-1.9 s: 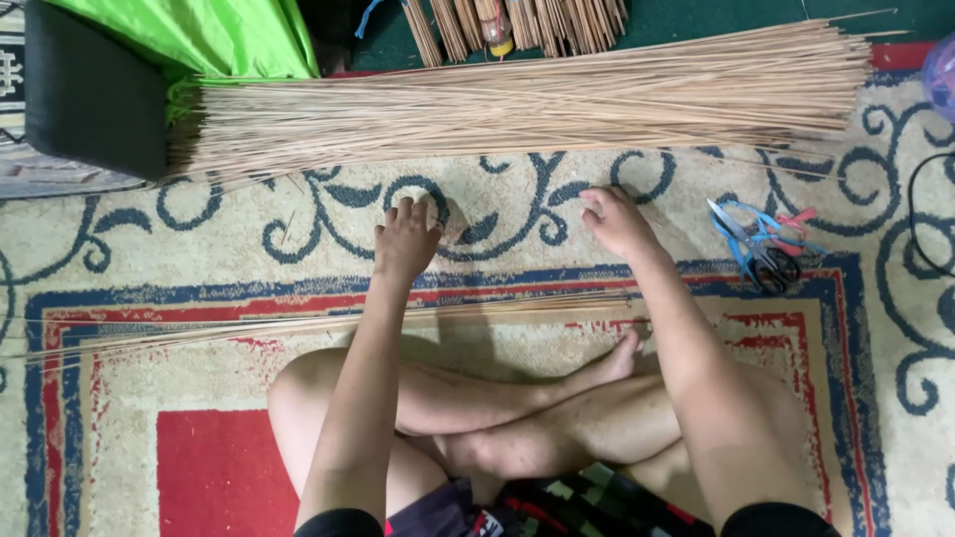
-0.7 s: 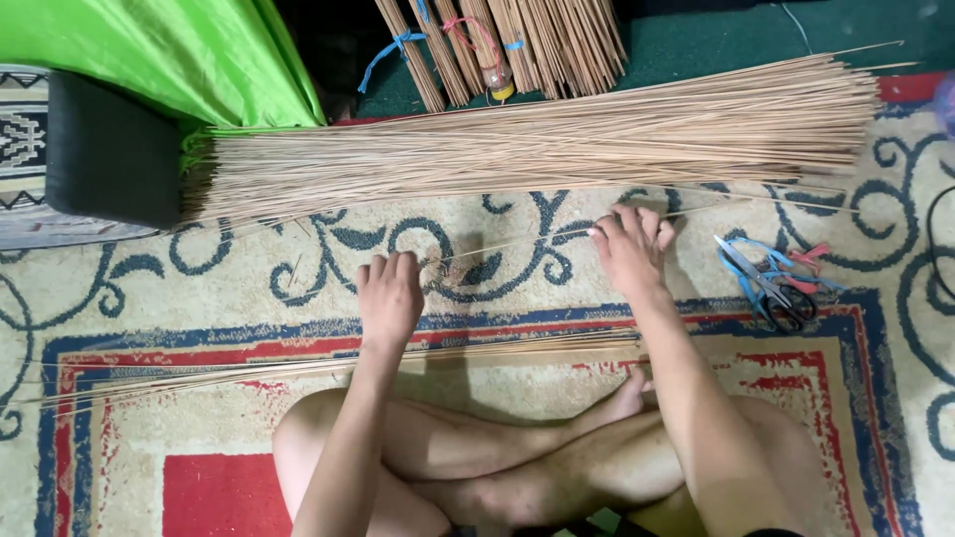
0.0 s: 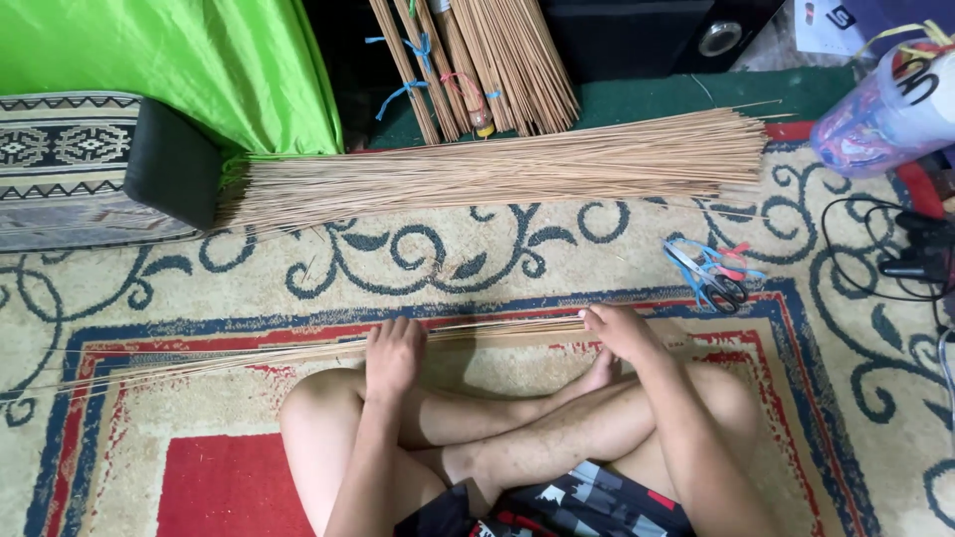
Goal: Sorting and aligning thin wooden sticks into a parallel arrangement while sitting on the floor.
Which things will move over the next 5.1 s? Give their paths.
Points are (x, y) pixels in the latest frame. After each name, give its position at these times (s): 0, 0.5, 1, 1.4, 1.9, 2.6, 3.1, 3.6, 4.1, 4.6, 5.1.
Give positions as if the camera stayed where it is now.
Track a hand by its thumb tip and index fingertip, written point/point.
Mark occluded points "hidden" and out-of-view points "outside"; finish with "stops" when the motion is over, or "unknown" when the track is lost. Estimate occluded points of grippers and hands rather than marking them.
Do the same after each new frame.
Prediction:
single thin wooden stick: (380, 336) (368, 344) (391, 329) (427, 321) (382, 318) (362, 341) (388, 331) (357, 329) stops
left hand: (424, 335)/(415, 338) (467, 344)/(460, 347) (420, 329)/(416, 333) (427, 326)/(417, 331) (404, 314)/(396, 323) (434, 333)/(428, 341) (422, 326)/(414, 333) (422, 318)/(412, 326) (419, 313)/(410, 316) (425, 314)/(414, 319) (428, 311)/(417, 321)
right hand: (585, 312)/(585, 331) (540, 349)/(529, 344) (575, 323)/(570, 324) (560, 319)/(554, 316) (569, 294)/(560, 289) (545, 322)/(539, 319) (563, 315)/(560, 314) (561, 304)/(569, 307) (566, 295)/(563, 295) (558, 299)/(569, 300) (562, 303)/(569, 304)

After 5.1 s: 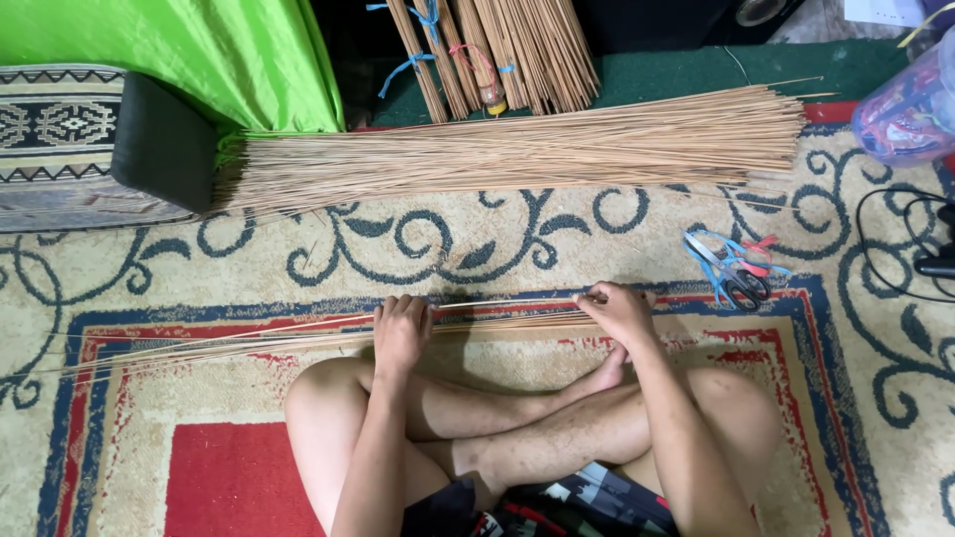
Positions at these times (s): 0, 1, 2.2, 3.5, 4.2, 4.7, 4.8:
single thin wooden stick: (358, 318) (358, 318) (355, 316) (467, 304) (622, 283) (614, 289) (611, 284)
left hand: (433, 305)/(422, 314) (432, 307)/(420, 314) (433, 312)/(422, 317) (421, 318)/(414, 323) (429, 326)/(426, 328) (464, 336)/(462, 335) (454, 329)/(450, 327)
right hand: (574, 302)/(582, 301) (579, 301)/(581, 302) (558, 321)/(555, 318) (576, 302)/(572, 298) (568, 295)/(565, 291) (550, 310)/(551, 309) (562, 302)/(560, 301)

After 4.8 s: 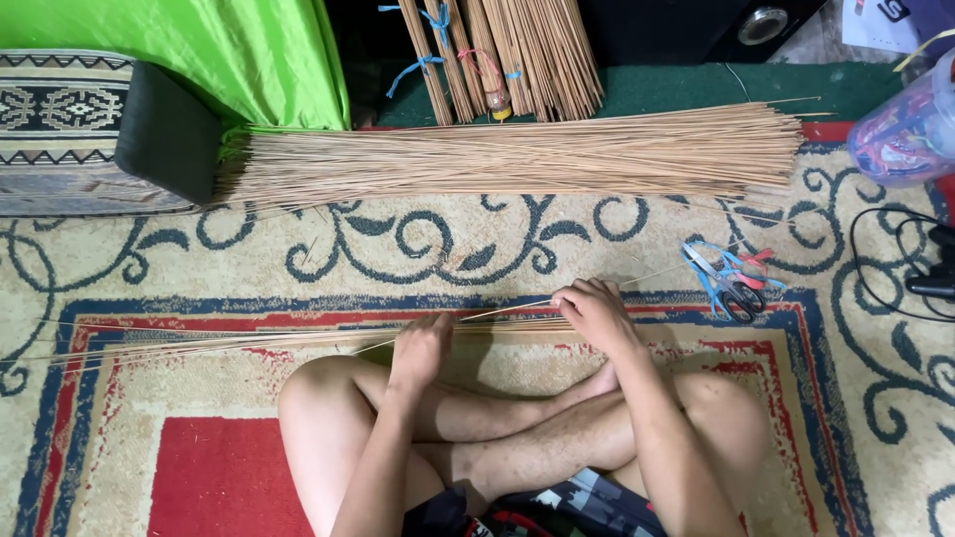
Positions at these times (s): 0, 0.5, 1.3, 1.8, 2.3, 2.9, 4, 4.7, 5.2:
single thin wooden stick: (609, 289) (589, 293) (382, 314) (355, 329) (388, 314) (374, 327) (562, 309) (604, 294) (597, 299)
left hand: (451, 329)/(448, 327) (447, 321)/(440, 323) (424, 324)/(422, 320) (450, 327)/(443, 330) (425, 312)/(417, 316) (441, 326)/(435, 327) (435, 324)/(429, 327) (428, 322)/(425, 322) (447, 326)/(443, 329)
right hand: (560, 306)/(558, 304) (554, 304)/(547, 302) (553, 306)/(548, 303) (537, 324)/(533, 322) (567, 305)/(566, 302) (554, 323)/(546, 317) (547, 315)/(543, 316) (561, 304)/(562, 302) (549, 309)/(549, 305)

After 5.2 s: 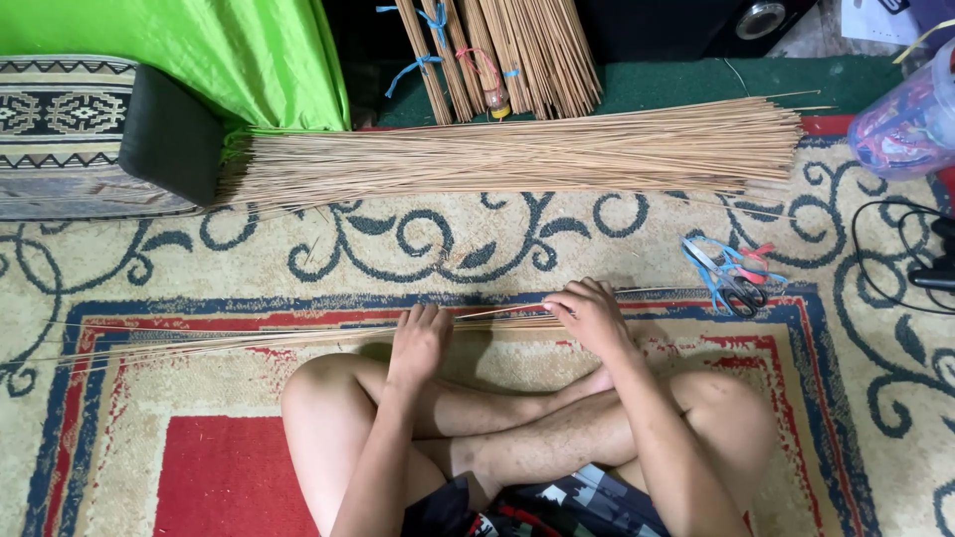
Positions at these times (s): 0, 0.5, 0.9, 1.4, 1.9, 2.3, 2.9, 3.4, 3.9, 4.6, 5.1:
single thin wooden stick: (597, 295) (547, 296) (505, 308) (395, 310) (366, 320) (390, 318) (489, 292) (574, 294) (604, 284) (551, 272) (440, 300)
left hand: (447, 324)/(443, 327) (429, 311)/(423, 315) (442, 316)/(436, 323) (418, 310)/(412, 316) (432, 314)/(423, 318) (434, 318)/(422, 324) (412, 315)/(406, 321) (449, 328)/(445, 328) (438, 326)/(436, 329) (406, 306)/(400, 312) (406, 315)/(400, 318)
right hand: (549, 306)/(548, 302) (550, 302)/(545, 297) (544, 309)/(539, 309) (566, 303)/(566, 302) (559, 308)/(557, 311) (564, 306)/(563, 304) (583, 291)/(589, 289) (558, 302)/(560, 303) (564, 294)/(571, 292) (601, 286)/(589, 275) (592, 287)/(593, 286)

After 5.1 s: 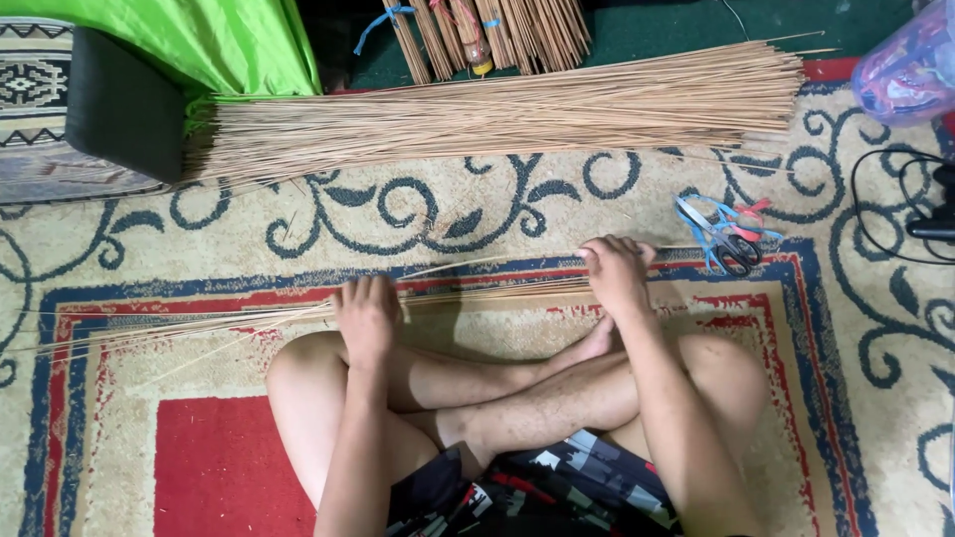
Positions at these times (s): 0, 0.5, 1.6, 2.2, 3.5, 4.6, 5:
single thin wooden stick: (425, 273) (363, 299) hidden hidden hidden hidden hidden
left hand: (391, 289)/(385, 293) (423, 291)/(419, 297) (444, 302)/(441, 301) (441, 307)/(428, 297) (386, 287)/(383, 292) (441, 288)/(434, 286) (438, 289)/(431, 285)
right hand: (582, 253)/(583, 252) (557, 280)/(550, 282) (554, 304)/(550, 290) (558, 304)/(561, 297) (537, 287)/(547, 284) (544, 283)/(546, 282) (544, 282)/(547, 277)

